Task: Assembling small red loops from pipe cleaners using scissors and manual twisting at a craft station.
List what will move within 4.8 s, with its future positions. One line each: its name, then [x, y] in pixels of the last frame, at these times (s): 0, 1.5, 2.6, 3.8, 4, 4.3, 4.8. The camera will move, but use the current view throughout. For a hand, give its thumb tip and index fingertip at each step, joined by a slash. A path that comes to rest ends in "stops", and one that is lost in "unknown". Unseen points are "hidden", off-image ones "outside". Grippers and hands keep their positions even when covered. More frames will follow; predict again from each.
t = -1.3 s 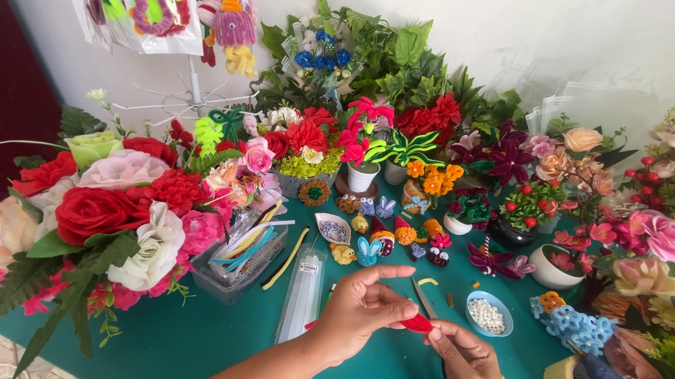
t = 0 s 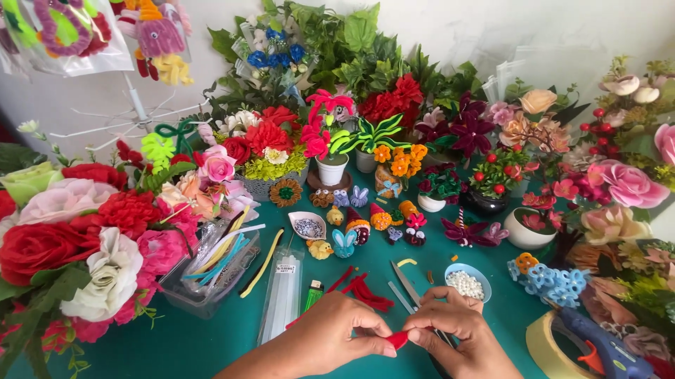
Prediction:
red pipe cleaner petal: [398, 339] [383, 320] [399, 291] [399, 297] [399, 299] [392, 305] [396, 301]
red pipe cleaner petal: [369, 295] [369, 295] [381, 292] [384, 304] [385, 306] [381, 312] [384, 306]
left hand: [396, 352]/[395, 349] [353, 279]/[358, 272] [389, 301]/[392, 295] [379, 289]/[389, 288] [381, 295]/[390, 283] [382, 300]/[389, 294] [379, 293]/[388, 289]
right hand: [407, 334]/[400, 334] [397, 330]/[393, 321] [405, 312]/[402, 298] [402, 314]/[397, 303] [404, 314]/[398, 301] [402, 321]/[393, 306] [407, 317]/[397, 302]

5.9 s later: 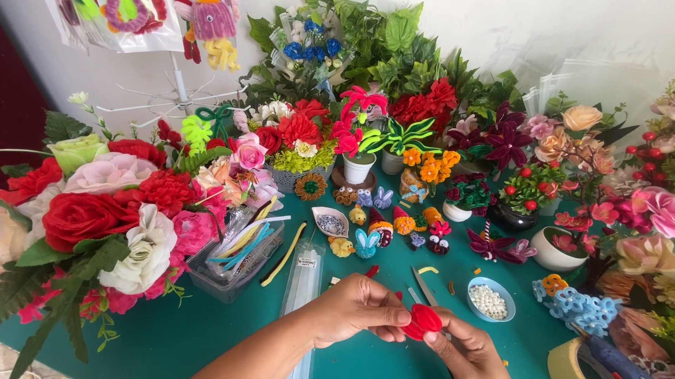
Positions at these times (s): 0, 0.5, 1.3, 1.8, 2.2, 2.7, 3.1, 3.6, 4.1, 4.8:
red pipe cleaner petal: [427, 318] [431, 304] [417, 315] [405, 320] stops
red pipe cleaner petal: [413, 327] [417, 321] [408, 307] [393, 312] stops
red pipe cleaner strip: [371, 272] [371, 272] [360, 280] [375, 263] [394, 277] [379, 290] [380, 269] stops
red pipe cleaner strip: hidden hidden hidden [369, 255] [364, 357] [381, 327] [397, 314] [397, 307] [405, 310] [406, 314]
left hand: [407, 314]/[412, 322] [407, 310]/[410, 317] [363, 301]/[354, 283] [355, 273]/[353, 267] [376, 289]/[379, 288] [377, 284]/[382, 274] [409, 301]/[414, 300] [407, 304]/[409, 282] [404, 290]/[416, 289] [405, 293]/[415, 290]
right hand: [424, 333]/[412, 314] [429, 327]/[414, 312] [415, 325]/[419, 320] [446, 307]/[441, 298] [401, 338]/[399, 324] [393, 356]/[395, 357] [408, 323]/[405, 318] [393, 343]/[387, 334] [408, 320]/[405, 316] [408, 321]/[406, 313]

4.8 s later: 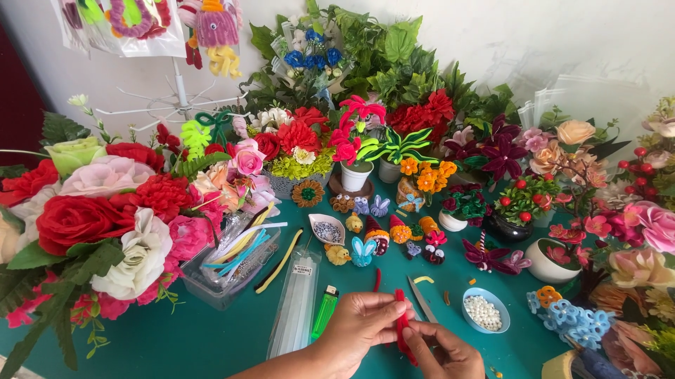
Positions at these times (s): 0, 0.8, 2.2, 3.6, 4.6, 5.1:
red pipe cleaner strip: [378, 280] [378, 280] hidden [406, 326] [399, 317] [389, 333]
red pipe cleaner strip: [403, 324] [394, 311] [430, 306] [418, 307] [371, 348] [371, 348]
left hand: [402, 302]/[413, 300] [389, 292]/[396, 286] [389, 299]/[388, 285] [403, 335]/[408, 334] [401, 325]/[401, 326] [397, 309]/[399, 311]
right hand: [404, 331]/[403, 323] [396, 338]/[392, 326] [422, 321]/[426, 320] [410, 332]/[408, 326] [435, 323]/[438, 314] [408, 331]/[406, 323]

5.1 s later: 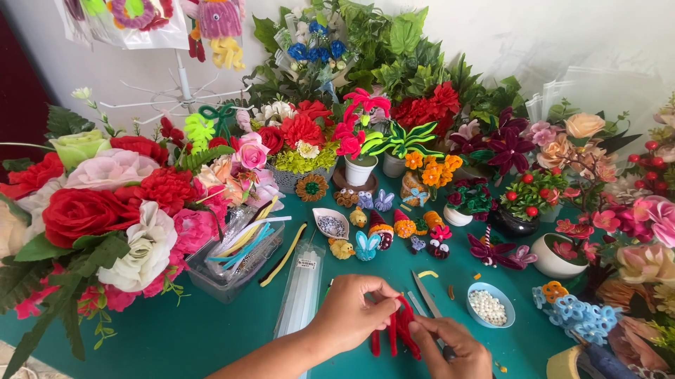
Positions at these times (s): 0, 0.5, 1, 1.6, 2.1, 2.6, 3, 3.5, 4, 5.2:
red pipe cleaner strip: [393, 326] [401, 323] [404, 320] [412, 332] [409, 329] [399, 312] [399, 308] [404, 297] [380, 269] [399, 304]
red pipe cleaner strip: [376, 342] [376, 342] [376, 342] [376, 342] [376, 342] [376, 342] [376, 342] [376, 342] [364, 327] [426, 318]
left hand: [401, 303]/[404, 304] [404, 301]/[406, 299] [406, 301]/[410, 300] [409, 311]/[426, 309] [410, 306]/[421, 306] [399, 282]/[407, 283] [398, 278]/[406, 281] [406, 293]/[414, 285] [384, 273]/[392, 258] [396, 302]/[402, 269]
right hand: [413, 325]/[411, 317] [400, 329]/[399, 318] [403, 329]/[403, 317] [411, 335]/[403, 327] [410, 336]/[402, 321] [401, 335]/[399, 316] [401, 333]/[399, 314] [407, 324]/[402, 317] [377, 354]/[375, 336] [412, 338]/[420, 329]

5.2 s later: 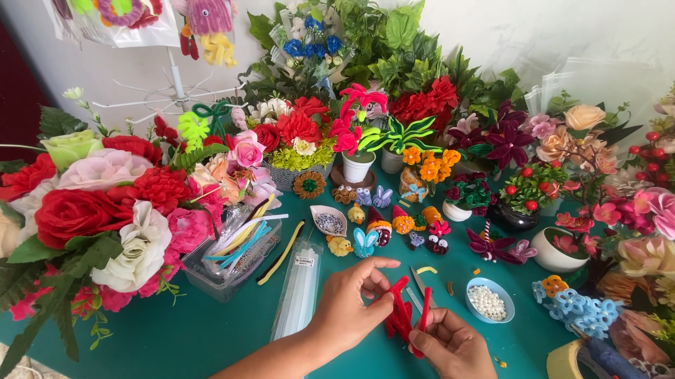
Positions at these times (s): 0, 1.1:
red pipe cleaner strip: [398, 300] [418, 322]
red pipe cleaner strip: [424, 314] [441, 309]
left hand: [393, 298]/[400, 265] [400, 332]/[435, 289]
right hand: [411, 334]/[419, 325] [429, 311]/[422, 309]

